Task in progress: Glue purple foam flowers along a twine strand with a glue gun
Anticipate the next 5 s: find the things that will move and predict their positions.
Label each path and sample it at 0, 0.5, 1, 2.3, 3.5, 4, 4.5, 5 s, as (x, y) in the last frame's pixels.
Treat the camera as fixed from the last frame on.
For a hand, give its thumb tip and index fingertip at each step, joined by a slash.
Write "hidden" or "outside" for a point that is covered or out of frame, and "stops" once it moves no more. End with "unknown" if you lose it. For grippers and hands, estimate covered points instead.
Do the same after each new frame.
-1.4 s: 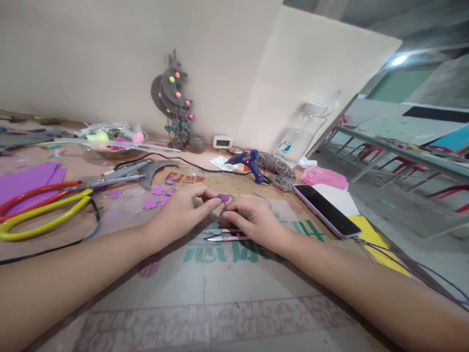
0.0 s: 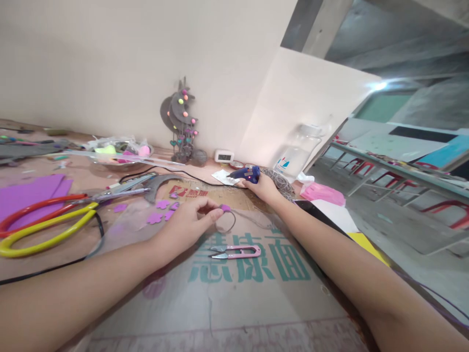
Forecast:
blue hot glue gun: (248, 174) (272, 186) (273, 213) (263, 223) stops
purple foam flower on twine strand: (225, 208) (222, 205) (219, 200) stops
left hand: (223, 210)/(222, 215) (220, 207)/(219, 213) (219, 202)/(216, 205) stops
right hand: (244, 180)/(248, 176) (261, 195)/(262, 194) (260, 220)/(263, 215) (252, 231)/(256, 225) stops

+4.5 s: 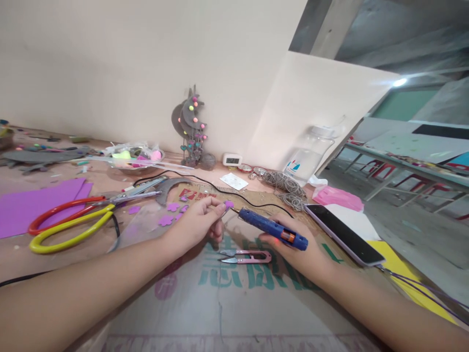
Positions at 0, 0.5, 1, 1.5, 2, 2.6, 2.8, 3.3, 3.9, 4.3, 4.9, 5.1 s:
blue hot glue gun: (272, 228) (272, 228) (271, 228) (272, 227) (272, 227) (277, 218) (286, 191) (254, 175) (257, 177) stops
right hand: (260, 236)/(267, 234) (260, 235)/(268, 233) (260, 236)/(268, 234) (259, 235)/(269, 233) (261, 236)/(268, 232) (267, 224)/(271, 223) (278, 196)/(273, 205) (251, 181)/(255, 182) (254, 193)/(260, 193) (237, 223)/(247, 217) (240, 217)/(241, 210) (241, 215)/(245, 207)

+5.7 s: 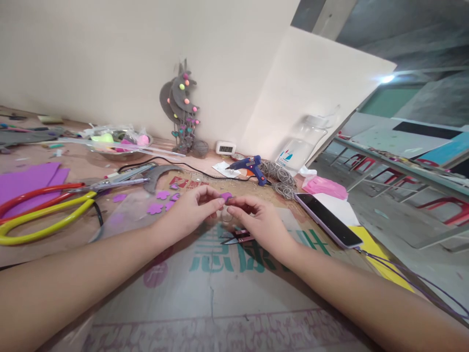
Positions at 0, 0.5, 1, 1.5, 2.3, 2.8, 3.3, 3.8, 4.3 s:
purple foam flower on twine strand: (226, 197) (225, 204) (227, 207) (227, 206) (227, 208) (230, 206) (228, 207) (229, 207) (231, 204)
left hand: (225, 202)/(221, 203) (230, 212)/(222, 215) (225, 205)/(226, 207) (224, 207)/(225, 209) (224, 209)/(224, 211) (224, 200)/(226, 200) (220, 202)/(228, 188) (219, 203)/(227, 205) (226, 202)/(223, 212)
right hand: (229, 208)/(226, 206) (231, 206)/(228, 206) (232, 207)/(231, 211) (232, 207)/(231, 211) (232, 208)/(232, 212) (236, 203)/(235, 208) (234, 204)/(235, 212) (235, 204)/(235, 211) (239, 201)/(239, 208)

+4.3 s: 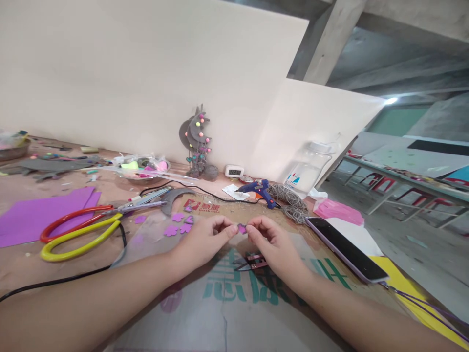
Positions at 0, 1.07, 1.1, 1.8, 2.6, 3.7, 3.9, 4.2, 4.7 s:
left hand: (237, 227)/(234, 236) (241, 232)/(240, 235) (241, 233)/(240, 235) (237, 232)/(239, 230) (239, 232)/(236, 242) (235, 221)/(231, 237) (236, 225)/(231, 239) (240, 234)/(236, 236) (230, 217)/(227, 226)

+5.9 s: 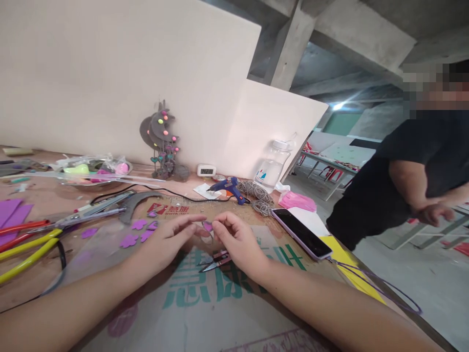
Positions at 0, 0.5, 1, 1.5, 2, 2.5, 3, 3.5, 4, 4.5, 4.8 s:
purple foam flower on twine strand: (207, 227) (208, 227) (207, 228) (207, 227) (204, 231) (202, 235) (206, 229) stops
left hand: (199, 224)/(207, 219) (201, 223)/(196, 244) (194, 219)/(201, 216) (202, 231)/(204, 230) (202, 231)/(204, 229) (201, 231)/(201, 235) (198, 224)/(201, 214) (195, 223)/(193, 227) (190, 219)/(189, 235) (194, 239)/(205, 237) (204, 238)/(208, 238)
right hand: (214, 222)/(214, 230) (214, 223)/(214, 229) (212, 223)/(212, 231) (212, 224)/(212, 230) (209, 228)/(209, 233) (207, 232)/(207, 236) (212, 222)/(213, 229) stops

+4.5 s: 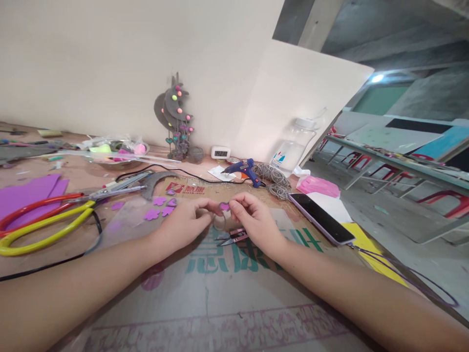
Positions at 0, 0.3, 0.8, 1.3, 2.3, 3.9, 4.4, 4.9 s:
left hand: (212, 216)/(223, 215) (223, 216)/(226, 216) (215, 202)/(221, 209) (223, 212)/(224, 212) (223, 212)/(223, 205) (221, 207)/(218, 212) stops

